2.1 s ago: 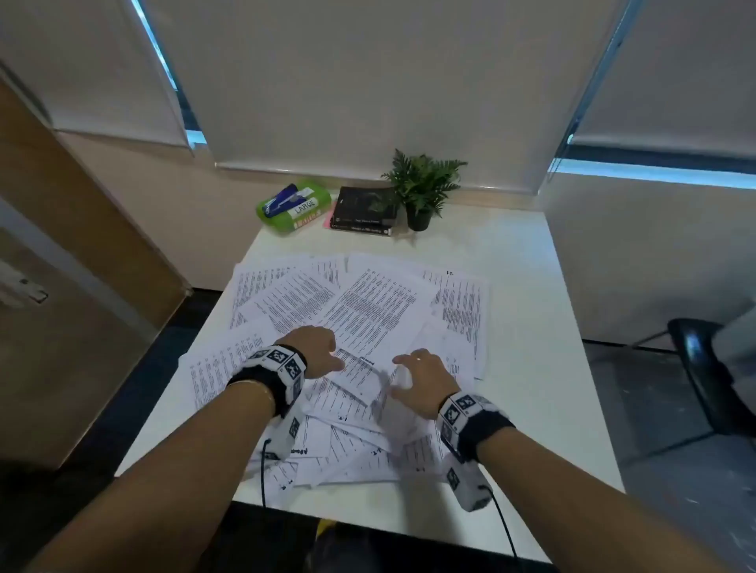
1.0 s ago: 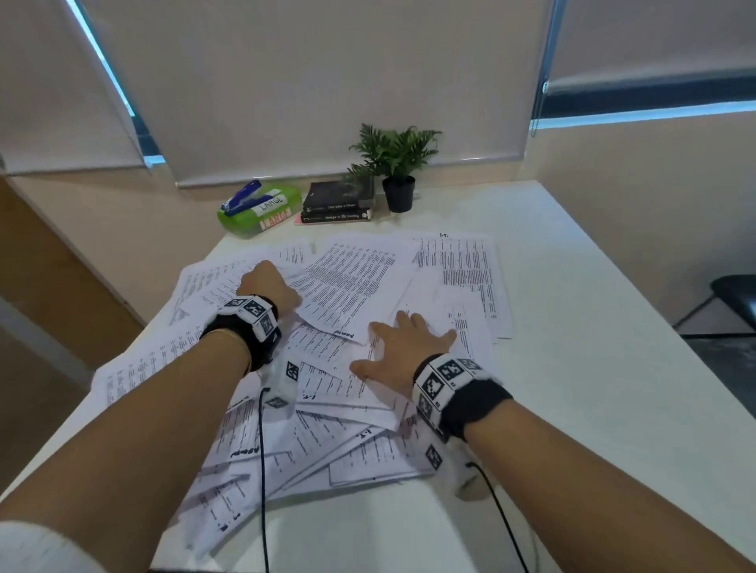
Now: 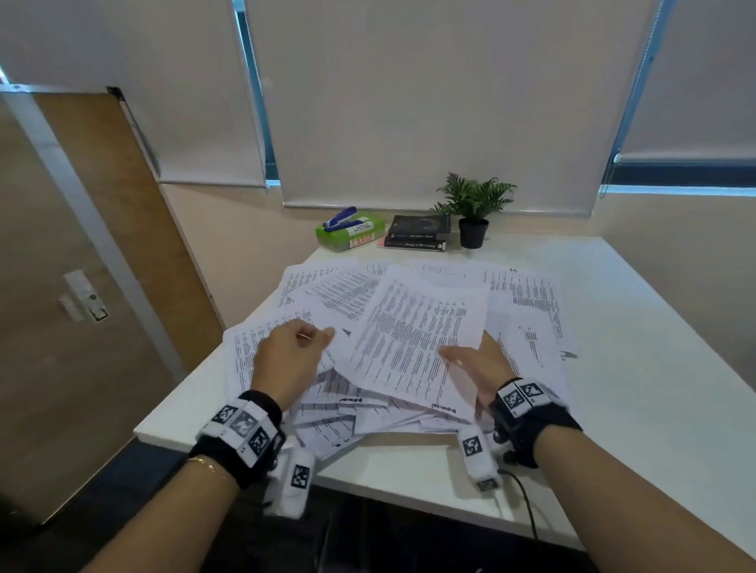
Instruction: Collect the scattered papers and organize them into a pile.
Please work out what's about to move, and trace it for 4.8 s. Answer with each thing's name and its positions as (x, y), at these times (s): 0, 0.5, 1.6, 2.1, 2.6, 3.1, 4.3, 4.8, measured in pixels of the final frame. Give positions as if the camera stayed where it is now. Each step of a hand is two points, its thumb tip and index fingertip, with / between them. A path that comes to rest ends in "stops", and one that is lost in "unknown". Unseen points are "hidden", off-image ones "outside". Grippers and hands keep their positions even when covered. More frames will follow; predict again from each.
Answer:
printed paper sheet: (413, 340) (412, 346) (425, 344) (451, 394) hidden hidden hidden hidden
printed paper sheet: (257, 343) (285, 349) (308, 211) (418, 339) (435, 357) (430, 357) hidden hidden
printed paper sheet: (337, 291) (337, 291) (337, 291) (337, 291) (364, 286) (358, 293) (444, 347) (442, 352)
printed paper sheet: hidden hidden hidden hidden hidden hidden (394, 297) (379, 312)
left hand: (330, 327)/(323, 340) (271, 380)/(235, 381) (297, 204)/(289, 203) (409, 313)/(397, 319) (364, 296)/(344, 315) (338, 257)/(337, 258) (383, 314)/(364, 326) (355, 324)/(332, 333)
right hand: (436, 346)/(440, 332) (436, 351)/(444, 334) (447, 351)/(487, 304) (489, 296)/(452, 319) (471, 342)/(478, 327) (471, 346)/(469, 338) (480, 344)/(479, 336) (478, 341)/(513, 312)

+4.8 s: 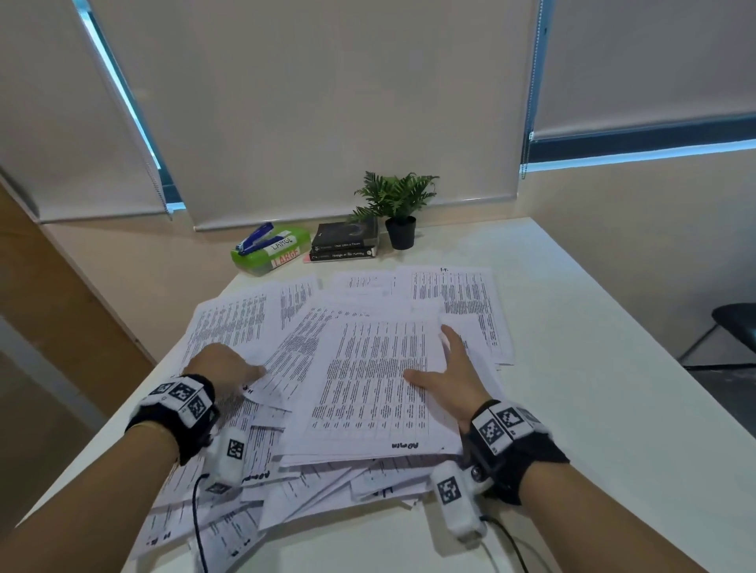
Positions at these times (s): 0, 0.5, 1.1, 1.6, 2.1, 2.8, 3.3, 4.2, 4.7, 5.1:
printed paper sheet: (372, 382) (364, 388) (445, 380) (516, 373) (577, 384) (586, 377) stops
printed paper sheet: (295, 348) (248, 246) (373, 379) (346, 362) (342, 366) (319, 355) (319, 355) (374, 369) (372, 376) (364, 409)
printed paper sheet: hidden hidden hidden hidden hidden hidden hidden (299, 332) (277, 304) (341, 308)
left hand: (267, 369)/(240, 386) (173, 271)/(170, 257) (318, 397)/(311, 358) (324, 377)/(274, 358) (305, 370)/(282, 369) (346, 389)/(317, 355) (293, 371)/(248, 355) (304, 352)/(283, 349) (250, 312)/(240, 317) (289, 328)/(293, 334)
right hand: (403, 369)/(440, 325) (400, 383)/(400, 357) (402, 349)/(411, 349) (567, 376)/(576, 316) (648, 373)/(603, 360) (410, 370)/(439, 343) (395, 373)/(409, 349) (411, 379)/(416, 378) (404, 373)/(420, 351) (407, 379)/(430, 321)

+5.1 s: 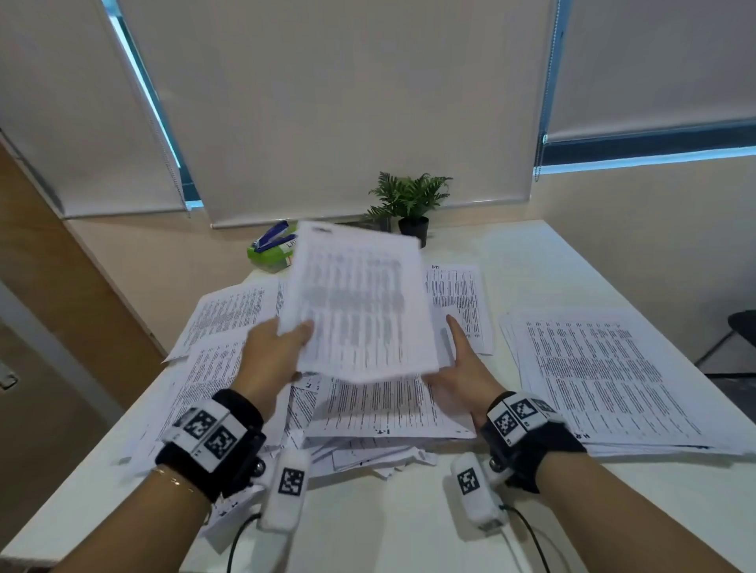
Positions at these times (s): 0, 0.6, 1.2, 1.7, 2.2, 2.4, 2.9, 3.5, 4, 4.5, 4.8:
printed paper sheet: (358, 301) (378, 369) (382, 379) (383, 378) (386, 399) (413, 410) hidden hidden hidden hidden hidden
printed paper sheet: (203, 384) (239, 384) (235, 388) (235, 388) (323, 296) (373, 350) (382, 362) (378, 366) (439, 377) (453, 371) hidden
printed paper sheet: (227, 312) (227, 312) (227, 312) (227, 312) (227, 312) (227, 312) (240, 301) (299, 289) (348, 365) (360, 378) (396, 371)
left hand: (308, 320)/(312, 326) (236, 374)/(196, 380) (223, 411)/(183, 394) (222, 384)/(177, 398) (291, 282)/(291, 286) (353, 339)/(319, 328) (267, 340)/(255, 310) (276, 296)/(278, 298) (388, 450)/(395, 433) (317, 362)/(301, 384) (359, 358)/(338, 354)
right hand: (421, 373)/(444, 318) (423, 378)/(426, 340) (433, 382)/(436, 315) (429, 381)/(428, 323) (422, 338)/(409, 354) (435, 318)/(419, 345) (416, 373)/(427, 351) (423, 378)/(409, 350) (419, 338)/(426, 339) (414, 356)/(460, 328) (425, 369)/(460, 315)

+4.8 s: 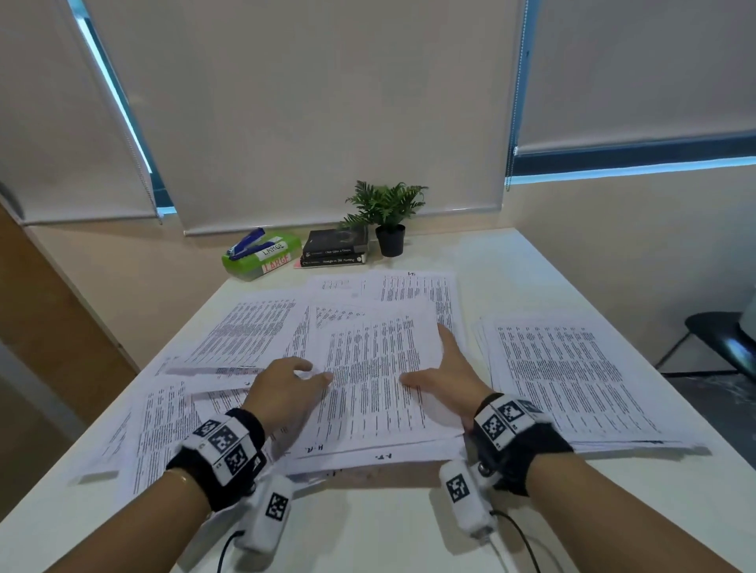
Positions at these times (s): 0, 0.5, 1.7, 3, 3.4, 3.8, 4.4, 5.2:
printed paper sheet: (369, 378) (528, 369) stops
printed paper sheet: hidden (344, 347) (389, 377) (390, 387) (385, 391) (382, 440) hidden hidden
printed paper sheet: hidden hidden (334, 334) (316, 341) (299, 299) (377, 334) (385, 381) (384, 395)
printed paper sheet: hidden hidden hidden hidden (270, 380) (270, 380) (257, 395) (312, 276)
left hand: (333, 366)/(313, 363) (298, 357)/(293, 332) (327, 360)/(327, 338) (294, 359)/(253, 342) (265, 308)/(254, 302) (317, 354)/(295, 340) (237, 382)/(192, 418) (267, 297)/(272, 298)
right hand: (398, 376)/(433, 322) (573, 382)/(573, 327) (425, 383)/(435, 378) (413, 380)/(442, 378) (423, 384)/(459, 326) (428, 333)/(411, 369) (423, 384)/(439, 344) (425, 361)/(409, 366)

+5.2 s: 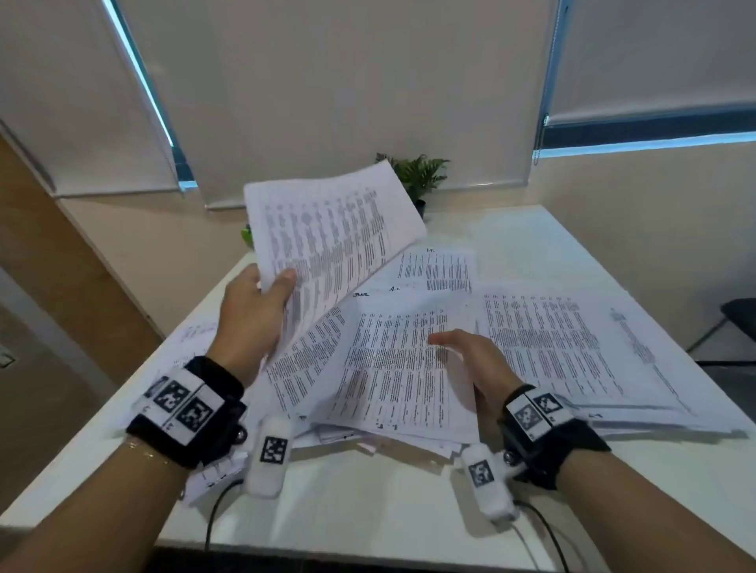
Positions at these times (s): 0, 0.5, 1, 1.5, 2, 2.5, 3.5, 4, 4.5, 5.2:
printed paper sheet: (328, 242) (462, 338) (548, 349) (557, 349) (557, 349) (557, 349) (557, 349) (557, 349) hidden hidden
bunch of printed paper sheets: hidden (284, 350) (329, 359) (320, 309) (308, 331) (333, 353) (352, 316) (372, 295) (464, 297) (556, 351)
bunch of printed paper sheets: hidden hidden hidden hidden hidden hidden hidden hidden (350, 359) (376, 343)
left hand: (284, 267)/(289, 268) (374, 310)/(364, 327) (315, 365)/(255, 328) (286, 295)/(281, 290) (271, 324)/(265, 306) (312, 357)/(268, 322) (325, 329)/(324, 307) (348, 328)/(337, 295) (339, 318)/(327, 319) (332, 340)/(319, 331)
right hand: (442, 336)/(425, 340) (502, 335)/(505, 301) (608, 348)/(603, 277) (494, 331)/(497, 311) (416, 338)/(461, 314) (416, 373)/(413, 345) (391, 333)/(409, 318) (415, 323)/(426, 294) (511, 315)/(519, 286) (624, 344)/(626, 329)

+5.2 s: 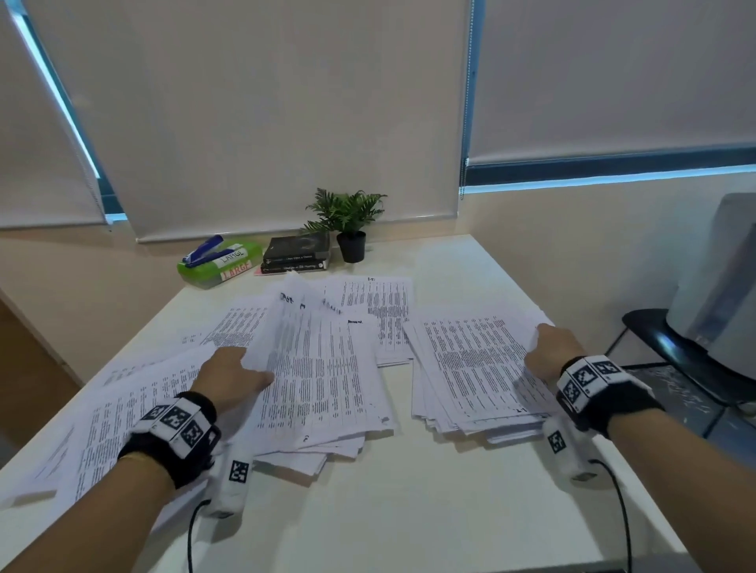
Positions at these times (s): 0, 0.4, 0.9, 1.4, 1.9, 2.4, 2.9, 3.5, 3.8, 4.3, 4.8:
bunch of printed paper sheets: (317, 372) (312, 342) (286, 373) (288, 397) (281, 406) hidden hidden hidden hidden hidden hidden
printed paper sheet: (130, 413) (130, 413) (130, 413) (148, 433) (145, 288) (282, 402) (296, 386) (293, 385) (293, 386) (293, 385) (281, 401)
printed paper sheet: hidden hidden (193, 333) (193, 333) (193, 333) (193, 333) (234, 328) (233, 327) (235, 326) (226, 329) (180, 219)
left hand: (273, 373)/(260, 364) (267, 353)/(272, 350) (230, 359)/(211, 399) (134, 437)/(81, 450) (90, 277)/(94, 270) (259, 366)/(250, 358) (216, 360)/(173, 371) (232, 365)/(183, 368) (230, 365)/(184, 369) (227, 366)/(190, 374) (160, 246)/(153, 240)
right hand: (537, 355)/(539, 342) (434, 322)/(455, 303) (317, 370)/(338, 344) (327, 394)/(341, 350) (343, 391)/(320, 378) (315, 373)/(323, 372) (334, 376)/(348, 361) (335, 374)/(350, 358) (335, 374)/(349, 360) (334, 375)/(349, 360) (322, 386)/(328, 359)

